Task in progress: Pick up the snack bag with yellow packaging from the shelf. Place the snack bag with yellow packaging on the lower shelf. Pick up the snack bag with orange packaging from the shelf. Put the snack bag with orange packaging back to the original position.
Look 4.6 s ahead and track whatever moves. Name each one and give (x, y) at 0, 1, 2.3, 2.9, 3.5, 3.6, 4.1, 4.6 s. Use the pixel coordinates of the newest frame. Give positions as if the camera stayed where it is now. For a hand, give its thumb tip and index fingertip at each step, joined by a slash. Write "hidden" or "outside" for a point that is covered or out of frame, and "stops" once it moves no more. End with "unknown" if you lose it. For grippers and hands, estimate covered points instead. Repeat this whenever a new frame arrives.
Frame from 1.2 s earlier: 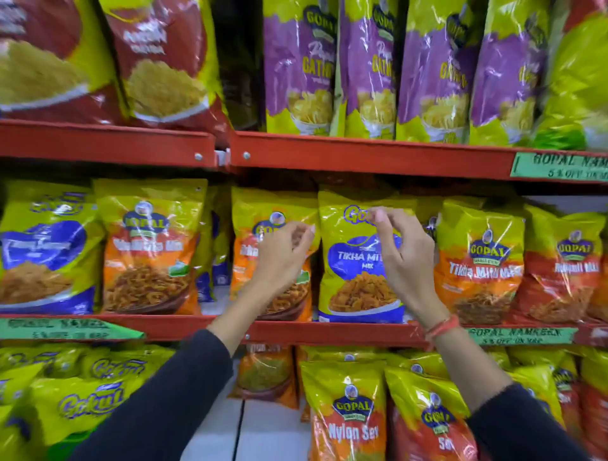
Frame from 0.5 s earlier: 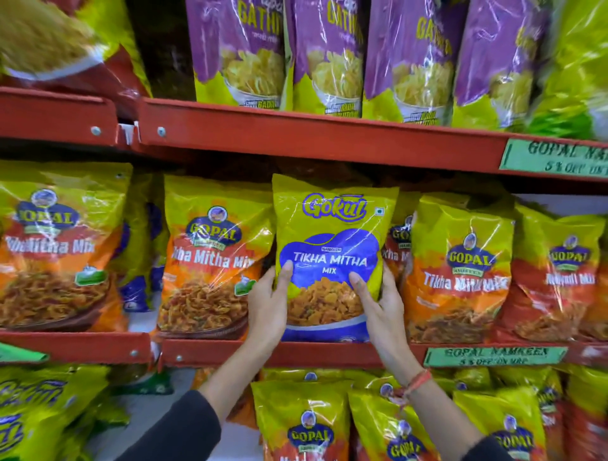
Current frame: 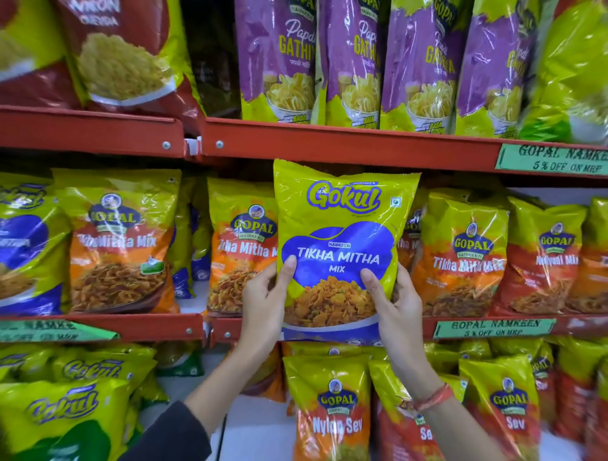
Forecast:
yellow and blue Gokul Tikha Mitha Mix bag: (338, 255) (227, 446) (243, 418) stops
orange and yellow Gopal Tikha Mitha Mix bag: (119, 242) (119, 242) (115, 243) (116, 264) (318, 245) (341, 242) (354, 253) (350, 250)
left hand: (293, 257)/(298, 281) (185, 440)/(184, 456) (86, 262)/(94, 257) (80, 300)/(101, 288) (288, 274)/(290, 260) (311, 270)/(312, 255) (330, 271)/(329, 261) (255, 311)/(275, 317)
right hand: (365, 274)/(371, 256) (239, 434)/(247, 449) (122, 256)/(157, 250) (158, 285)/(164, 269) (352, 271)/(351, 254) (372, 266)/(369, 251) (378, 273)/(377, 263) (319, 326)/(320, 309)

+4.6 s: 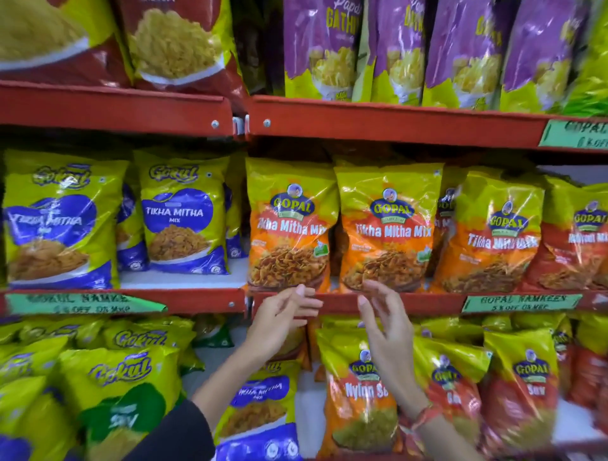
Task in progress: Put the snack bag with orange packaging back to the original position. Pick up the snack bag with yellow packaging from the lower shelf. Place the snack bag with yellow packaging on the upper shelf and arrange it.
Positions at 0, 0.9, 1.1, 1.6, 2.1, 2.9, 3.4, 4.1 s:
yellow and blue Gokul Tikha Mitha Mix bag: (258, 409) (260, 429) (260, 425) (249, 431) (202, 335) (181, 232) (173, 233) (181, 224)
left hand: (301, 286)/(317, 292) (233, 399)/(226, 427) (225, 397)/(226, 420) (191, 419)/(198, 428) (119, 348)/(122, 363) (116, 229)/(142, 219) (105, 167)/(103, 164) (166, 226)/(145, 198)
right hand: (361, 300)/(362, 285) (275, 388)/(288, 421) (268, 374)/(278, 413) (257, 412)/(274, 418) (205, 351)/(213, 332) (182, 229)/(203, 215) (210, 169)/(221, 164) (183, 229)/(206, 197)

